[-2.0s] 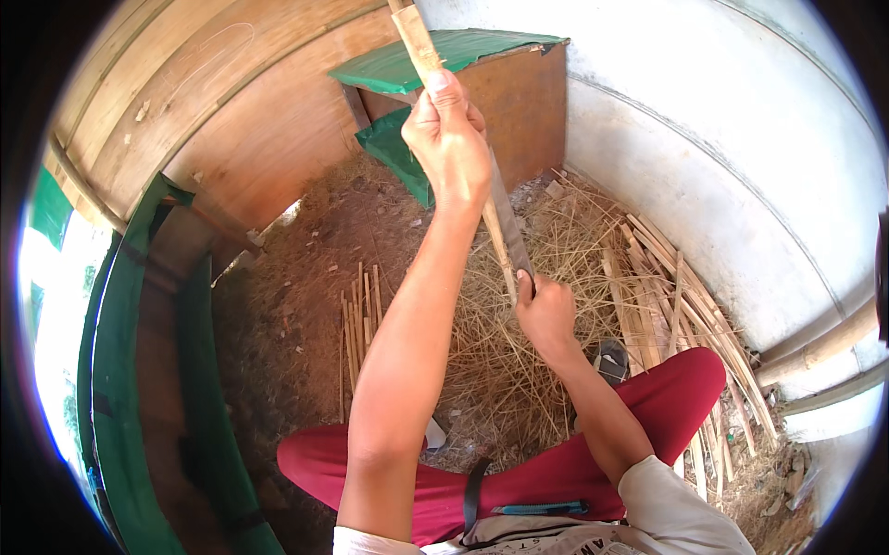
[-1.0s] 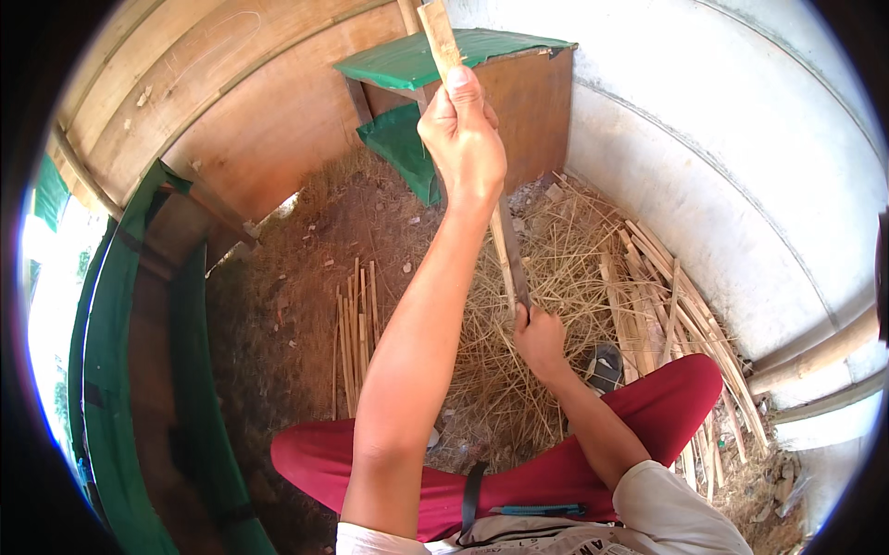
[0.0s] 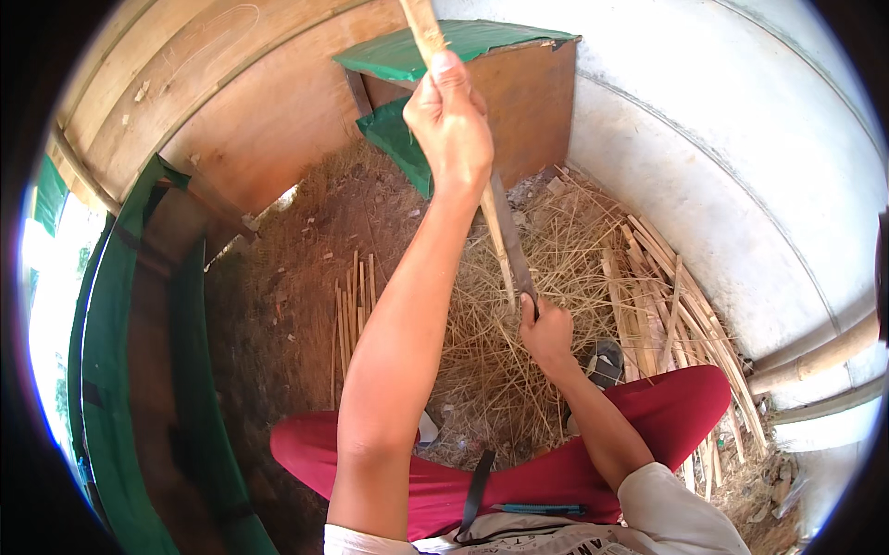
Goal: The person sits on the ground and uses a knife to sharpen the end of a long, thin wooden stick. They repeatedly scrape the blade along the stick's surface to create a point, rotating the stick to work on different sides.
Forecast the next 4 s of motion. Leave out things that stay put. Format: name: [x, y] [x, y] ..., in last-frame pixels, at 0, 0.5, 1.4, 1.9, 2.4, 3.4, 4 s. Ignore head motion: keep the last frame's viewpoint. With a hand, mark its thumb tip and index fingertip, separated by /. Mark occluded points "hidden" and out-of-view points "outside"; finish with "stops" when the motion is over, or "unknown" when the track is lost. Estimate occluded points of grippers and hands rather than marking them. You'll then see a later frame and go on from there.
long thin bamboo stick: [486, 201] [492, 202] [451, 190] [330, 180] [325, 249] [391, 314] [392, 293]
machete: [515, 254] [522, 274] [534, 336] [528, 301] [707, 285] hidden hidden
left hand: [438, 52]/[471, 97] [448, 43]/[478, 95] [386, 62]/[423, 101] [68, 189]/[104, 171] [112, 309]/[133, 299] [188, 370]/[201, 366] [203, 381]/[217, 376]
right hand: [525, 298]/[533, 315] [527, 319]/[536, 337] [537, 368]/[544, 379] [539, 337]/[548, 350] [729, 337]/[719, 369] [630, 489]/[633, 494] [544, 510]/[546, 494]

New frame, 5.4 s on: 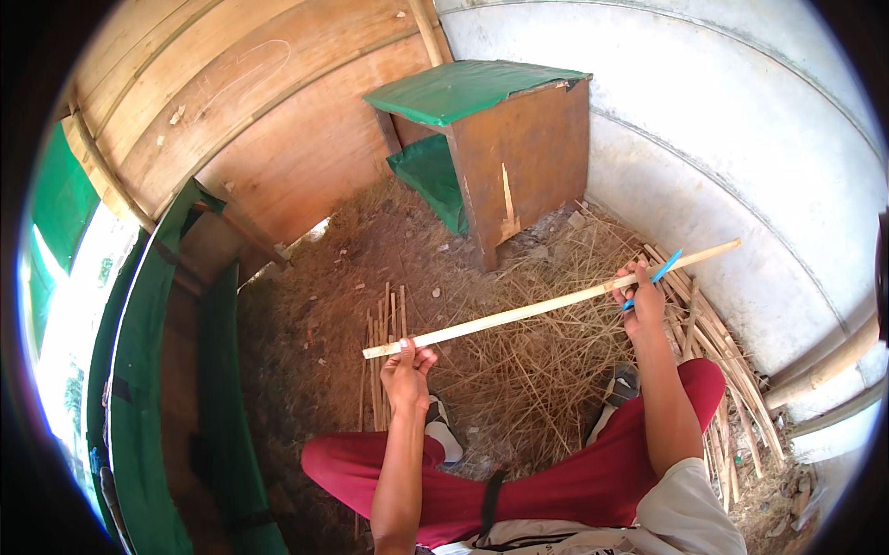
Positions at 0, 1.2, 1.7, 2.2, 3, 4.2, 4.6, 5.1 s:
long thin bamboo stick: [542, 307] [551, 288] [553, 296] [526, 311] [483, 363] [475, 387] [488, 398] [456, 394]
blue utility knife: [653, 279] [650, 282] [637, 285] [604, 281] [539, 330] [513, 372] [547, 328] [566, 313]
left hand: [403, 339]/[415, 337] [436, 321]/[413, 283] [485, 327]/[471, 292] [476, 338]/[460, 340] [446, 429]/[457, 438] [458, 435]/[464, 454] [454, 461]/[458, 481] [429, 459]/[432, 472]
right hand: [639, 263]/[630, 267] [633, 265]/[624, 267] [617, 270]/[607, 275] [588, 277]/[572, 286] [542, 333]/[538, 327] [504, 378]/[516, 366] [540, 328]/[550, 325] [559, 317]/[568, 317]

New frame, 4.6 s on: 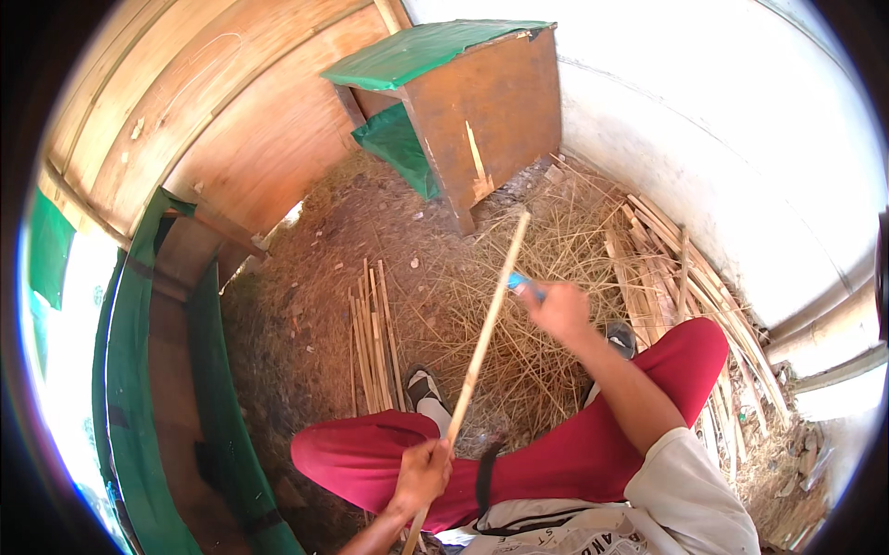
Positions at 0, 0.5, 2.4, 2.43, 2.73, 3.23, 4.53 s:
long thin bamboo stick: [472, 372] [438, 371] [458, 362] [459, 361] [456, 365] [458, 427] [519, 268]
blue utility knife: [531, 290] [549, 273] [496, 351] [496, 350] [493, 339] [542, 281] [602, 248]
left hand: [444, 442]/[450, 463] [417, 443]/[423, 456] [439, 437]/[440, 449] [440, 434]/[441, 446] [442, 437]/[444, 448] [412, 494]/[418, 490] [455, 298]/[454, 303]
right hand: [522, 292]/[533, 287] [541, 278]/[552, 277] [485, 359]/[496, 348] [486, 359]/[496, 348] [485, 343]/[497, 331] [534, 281]/[547, 280] [583, 230]/[584, 247]

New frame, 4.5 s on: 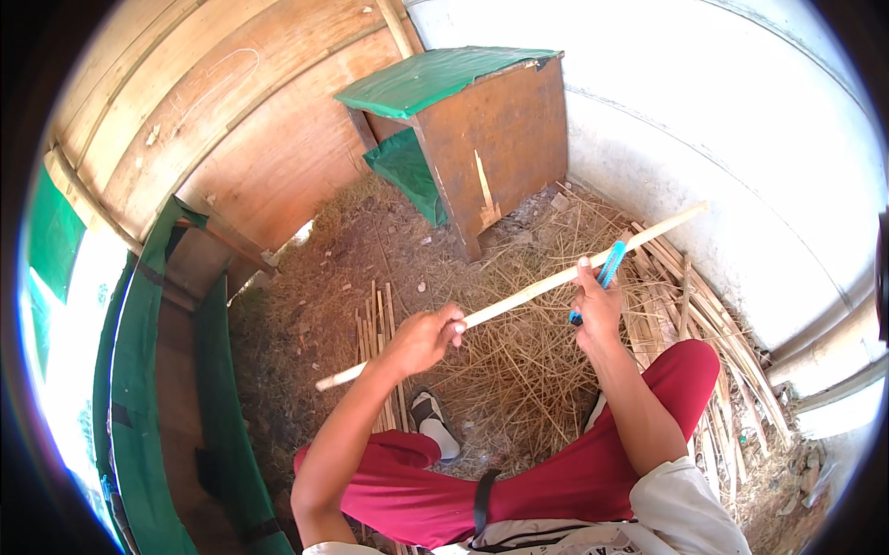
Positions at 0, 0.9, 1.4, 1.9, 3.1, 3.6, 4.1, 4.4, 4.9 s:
long thin bamboo stick: [521, 297] [553, 291] [562, 288] [573, 285] [631, 260] [613, 270] [660, 256] [688, 264] [682, 265]
blue utility knife: [601, 277] [623, 276] [634, 275] [651, 272] [620, 282] [628, 286] [660, 276] [702, 283] [701, 281]
left hand: [459, 324]/[458, 329] [530, 308]/[529, 306] [502, 315]/[506, 309] [472, 324]/[475, 311] [484, 332]/[480, 301] [473, 349]/[454, 317] [363, 354]/[345, 332] [303, 388]/[282, 357] [413, 369]/[416, 337]
right hand: [583, 260]/[584, 276] [594, 262]/[591, 270] [613, 255]/[610, 268] [633, 249]/[628, 264] [613, 266]/[607, 254] [618, 268]/[607, 255] [657, 256]/[649, 252] [710, 262]/[703, 257] [707, 260]/[699, 260]

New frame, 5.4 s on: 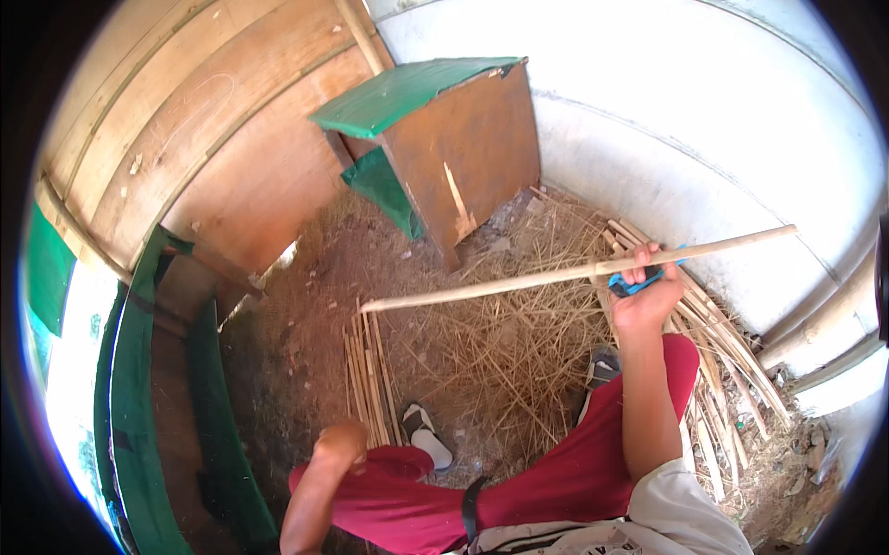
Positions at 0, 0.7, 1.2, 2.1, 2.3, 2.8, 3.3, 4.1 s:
long thin bamboo stick: [590, 271] [538, 315] [436, 340] [439, 385] [443, 384] [454, 382] [449, 393] [462, 411]
blue utility knife: [646, 276] [581, 280] [564, 287] [486, 356] [480, 371] [482, 373] [477, 375] [508, 323]
left hand: [353, 417]/[349, 395] [494, 371]/[472, 341] [400, 391]/[386, 398] [426, 417]/[440, 424] [432, 416]/[448, 424] [442, 414]/[455, 429] [440, 420]/[452, 435] [444, 448]/[456, 463]
right hand: [663, 252]/[656, 253] [613, 254]/[578, 273] [557, 276]/[548, 279] [480, 358]/[482, 351] [476, 374]/[478, 365] [472, 381]/[482, 367] [469, 382]/[480, 371] [498, 328]/[507, 321]

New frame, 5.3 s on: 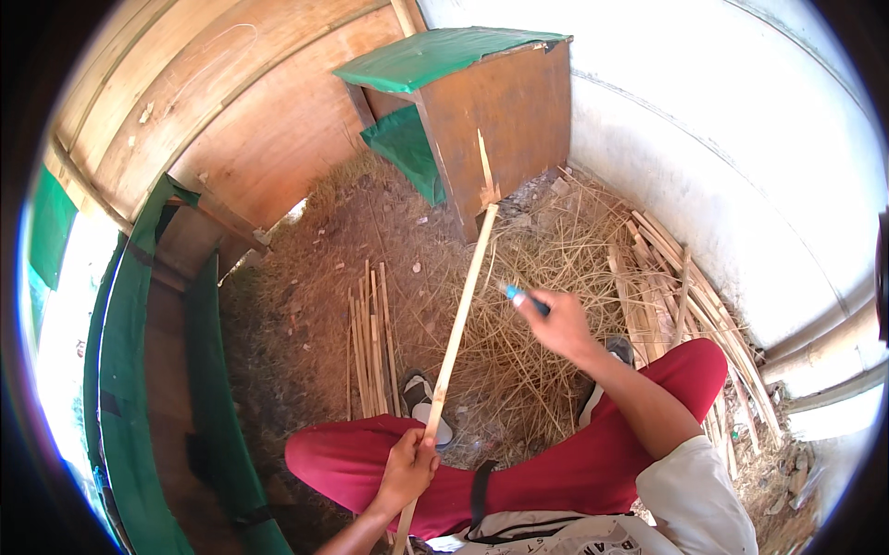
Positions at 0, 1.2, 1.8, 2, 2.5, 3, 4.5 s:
long thin bamboo stick: [442, 386] [453, 427] [419, 434] [436, 404] [467, 363] [467, 359] [456, 439]
blue utility knife: [531, 301] [578, 251] [607, 239] [556, 260] [505, 342] [501, 352] [543, 281]
left hand: [431, 437]/[437, 445] [429, 468]/[440, 473] [398, 481]/[404, 481] [423, 460]/[429, 457] [449, 416]/[460, 417] [450, 396]/[467, 405] [433, 491]/[438, 489]
right hand: [518, 302]/[521, 308] [558, 245]/[562, 238] [580, 240]/[584, 236] [548, 266]/[573, 243] [495, 347]/[500, 341] [491, 356]/[499, 348] [540, 283]/[550, 284]

